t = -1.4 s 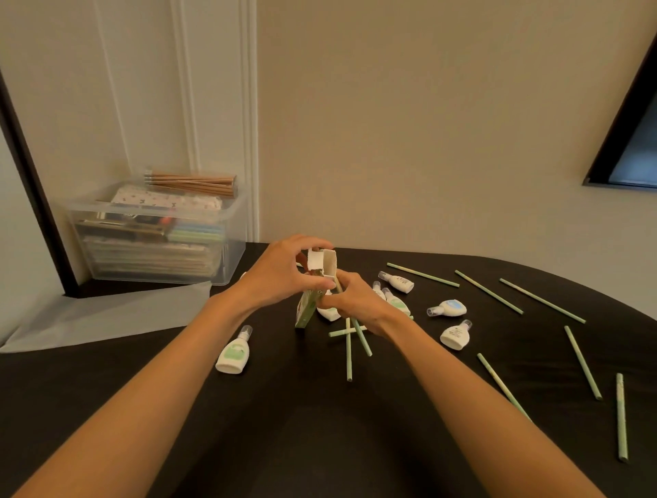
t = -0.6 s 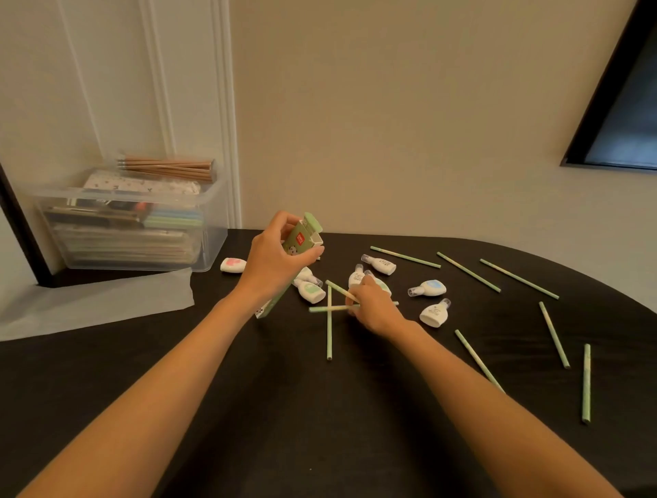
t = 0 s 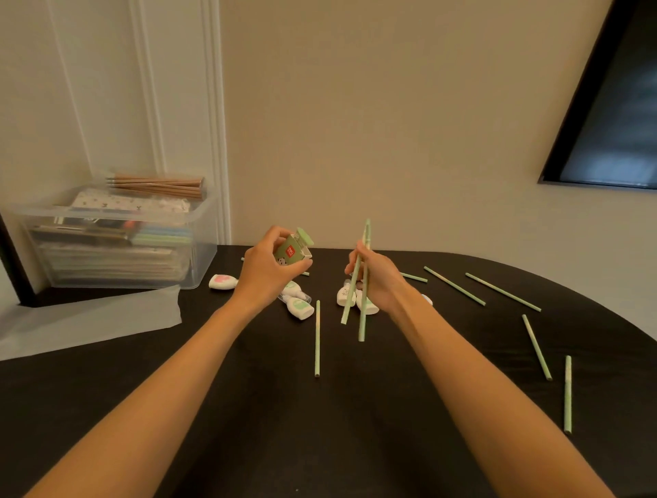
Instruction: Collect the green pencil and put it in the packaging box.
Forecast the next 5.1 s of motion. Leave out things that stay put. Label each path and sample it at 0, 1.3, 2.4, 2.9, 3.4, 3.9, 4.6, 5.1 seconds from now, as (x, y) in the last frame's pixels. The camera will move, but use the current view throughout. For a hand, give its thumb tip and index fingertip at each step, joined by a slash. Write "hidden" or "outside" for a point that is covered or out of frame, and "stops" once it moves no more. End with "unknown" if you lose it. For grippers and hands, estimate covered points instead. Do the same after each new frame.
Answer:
green pencil packaging box: (291, 255) (278, 324) (325, 320) (378, 340) (345, 330) (314, 315) (310, 313) (312, 320)
green pencil: (364, 282) (332, 242) hidden hidden hidden hidden hidden hidden
green pencil: (355, 275) (335, 243) hidden hidden hidden hidden hidden hidden
green pencil: (317, 338) (317, 338) (408, 290) (472, 359) (441, 315) (406, 307) (403, 239) hidden
green pencil: (468, 380) (468, 380) (468, 380) (479, 400) (431, 312) (399, 306) (407, 236) hidden
left hand: (311, 254)/(293, 232) (325, 271)/(326, 271) (374, 265)/(366, 260) (438, 292)/(425, 287) (402, 281)/(389, 276) (365, 277)/(361, 259) (364, 286)/(371, 272) (369, 284)/(365, 271)
right hand: (356, 244)/(349, 260) (316, 247)/(311, 253) (409, 307)/(412, 305) (458, 368)/(464, 369) (430, 289)/(422, 291) (391, 304)/(380, 320) (372, 245)/(374, 248) (390, 259)/(372, 277)

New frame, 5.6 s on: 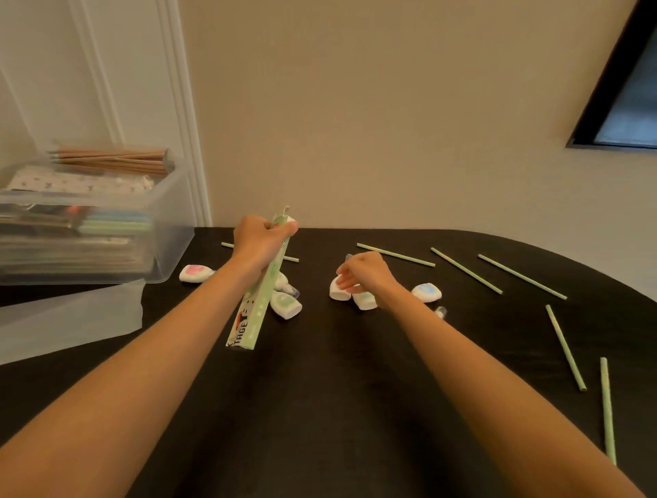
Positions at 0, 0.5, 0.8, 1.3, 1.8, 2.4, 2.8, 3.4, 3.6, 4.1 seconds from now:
green pencil packaging box: (262, 286) (245, 261) (272, 259) (312, 270) (307, 267) (274, 305) (276, 307) (327, 317) (382, 332) (467, 359)
green pencil: (261, 253) (277, 250) (321, 213) (382, 243) (388, 213) (368, 211) (338, 197) hidden hidden hidden
green pencil: (396, 255) (396, 255) (396, 255) (396, 246) (402, 203) (377, 207) (313, 190) hidden hidden hidden
green pencil: (608, 411) (608, 411) (608, 411) (608, 411) (608, 411) (608, 411) (608, 411) (608, 411) (608, 411) (592, 401)
left hand: (297, 222)/(288, 237) (277, 209)/(262, 218) (303, 207)/(285, 217) (350, 223)/(338, 234) (351, 210)/(346, 219) (322, 271)/(336, 250) (320, 266)/(325, 243) (395, 264)/(393, 257) (455, 283)/(442, 275) (546, 325)/(518, 321)
right hand: (344, 267)/(338, 272) (290, 257)/(291, 251) (336, 234)/(338, 233) (391, 262)/(392, 255) (379, 211)/(382, 217) (360, 207)/(360, 207) (309, 215)/(317, 218) (412, 252)/(402, 271) (479, 302)/(478, 317) (591, 371)/(607, 385)

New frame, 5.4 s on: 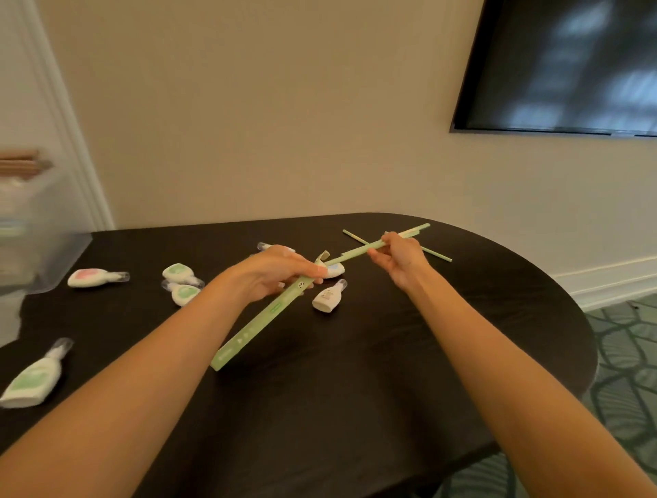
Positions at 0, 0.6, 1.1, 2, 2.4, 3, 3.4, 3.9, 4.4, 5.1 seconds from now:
green pencil packaging box: (267, 315) (246, 318) (275, 300) (335, 256) (337, 260) (294, 270) (197, 286) (152, 293) (180, 290) (176, 289)
green pencil: (364, 242) (364, 242) (366, 248) (367, 255) (407, 242) (362, 232) (266, 216) (225, 177) (214, 171) hidden
green pencil: (423, 249) (423, 249) (423, 249) (423, 249) (418, 236) (361, 224) (267, 213) (230, 164) (217, 155) (210, 176)
green pencil: (378, 244) (309, 239) (322, 240) hidden hidden hidden hidden hidden hidden hidden
green pencil: (380, 244) (318, 241) (328, 242) hidden hidden hidden hidden hidden hidden hidden
left hand: (328, 274)/(317, 272) (303, 265)/(304, 268) (328, 251)/(324, 258) (373, 217)/(361, 225) (374, 221)/(366, 229) (336, 224)/(337, 226) (227, 251)/(256, 235) (174, 253)/(207, 222) (217, 244)/(213, 219) (214, 246)/(201, 215)
right hand: (380, 238)/(376, 235) (313, 229)/(306, 234) (337, 226)/(325, 223) (384, 256)/(386, 252) (413, 249)/(418, 240) (352, 227)/(358, 235) (258, 206)/(260, 226) (212, 173)/(216, 176) (194, 195)/(200, 198) (205, 171)/(189, 200)

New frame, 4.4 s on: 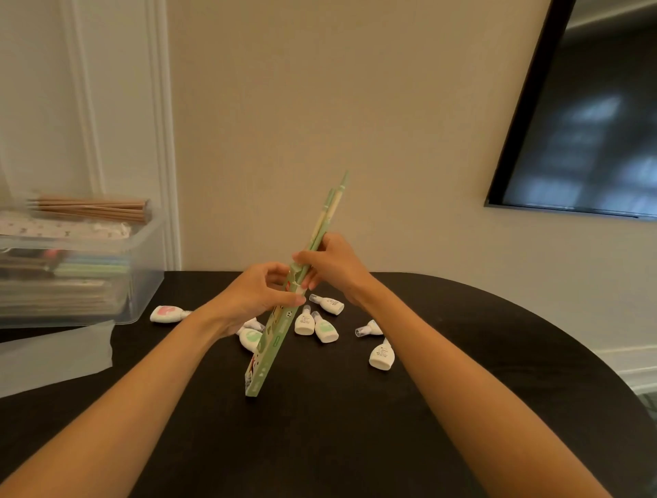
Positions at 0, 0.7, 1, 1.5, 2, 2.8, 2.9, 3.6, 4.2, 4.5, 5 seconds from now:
green pencil packaging box: (273, 336) (266, 334) (300, 329) (290, 318) (285, 320) (288, 321) stops
green pencil: (323, 227) (318, 244) (276, 226) (281, 245) (280, 235) (285, 247) (290, 255) hidden hidden hidden hidden
left hand: (308, 298)/(305, 276) (303, 299)/(291, 271) (303, 291)/(301, 267) (299, 273)/(300, 236) (298, 216)/(305, 225) (295, 212)/(310, 233) (299, 239)/(313, 252) (285, 252)/(303, 260) (290, 266)/(301, 272) (289, 256)/(311, 270) (287, 261)/(308, 261)
right hand: (293, 256)/(297, 258) (307, 238)/(290, 259) (313, 308)/(294, 293) (287, 308)/(283, 297) (288, 307)/(282, 299) (285, 299)/(283, 290) (288, 298)/(285, 290) (291, 299)/(286, 286) (293, 303)/(286, 290) (314, 287)/(297, 276) (306, 267)/(290, 271)

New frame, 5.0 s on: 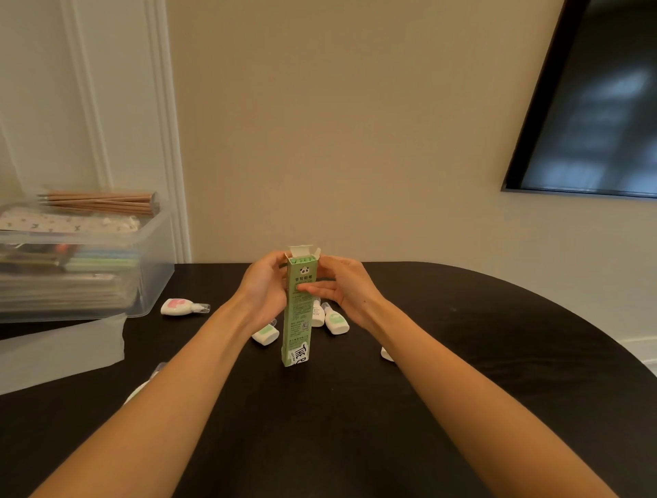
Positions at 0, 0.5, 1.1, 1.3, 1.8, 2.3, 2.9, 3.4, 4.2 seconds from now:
green pencil packaging box: (299, 310) (301, 309) (299, 308) (300, 307) (300, 306) (299, 308) (298, 307) (301, 309) (268, 196)
left hand: (294, 252)/(316, 252) (300, 251)/(310, 254) (293, 249)/(302, 246) (293, 246)/(302, 248) (296, 245)/(299, 247) (300, 250)/(303, 250) (297, 250)/(302, 247) (302, 273)/(295, 249) (272, 215)/(268, 203)
right hand: (314, 258)/(297, 262) (315, 256)/(309, 255) (310, 251)/(304, 251) (309, 253)/(305, 253) (311, 249)/(310, 256) (318, 250)/(313, 250) (312, 253)/(315, 256) (322, 262)/(314, 262) (296, 163)/(285, 182)

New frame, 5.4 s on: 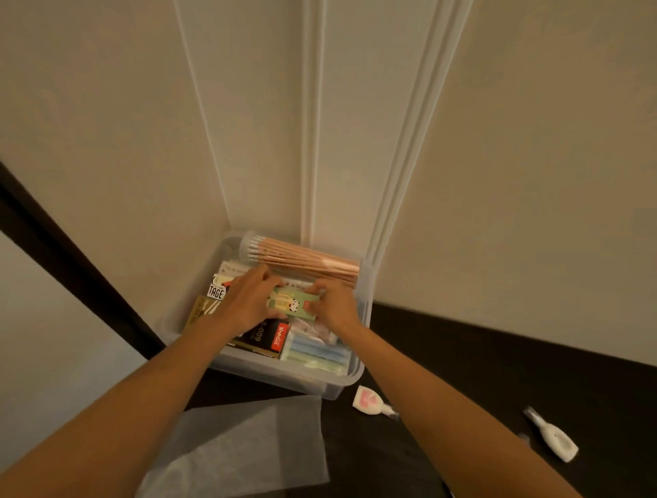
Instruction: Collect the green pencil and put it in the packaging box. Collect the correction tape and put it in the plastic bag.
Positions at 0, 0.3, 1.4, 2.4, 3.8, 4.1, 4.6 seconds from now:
translucent plastic bag: (241, 447) (241, 447) (241, 447) outside outside outside outside
white correction tape with green label: (461, 489) (461, 489) (461, 489) (461, 489) (461, 489) (463, 488) outside
left hand: (288, 312)/(284, 281) (274, 299)/(269, 285) (330, 442)/(319, 415) outside outside outside outside
right hand: (306, 305)/(306, 293) (302, 314)/(290, 305) (357, 489)/outside outside outside (459, 497)/(468, 469) outside

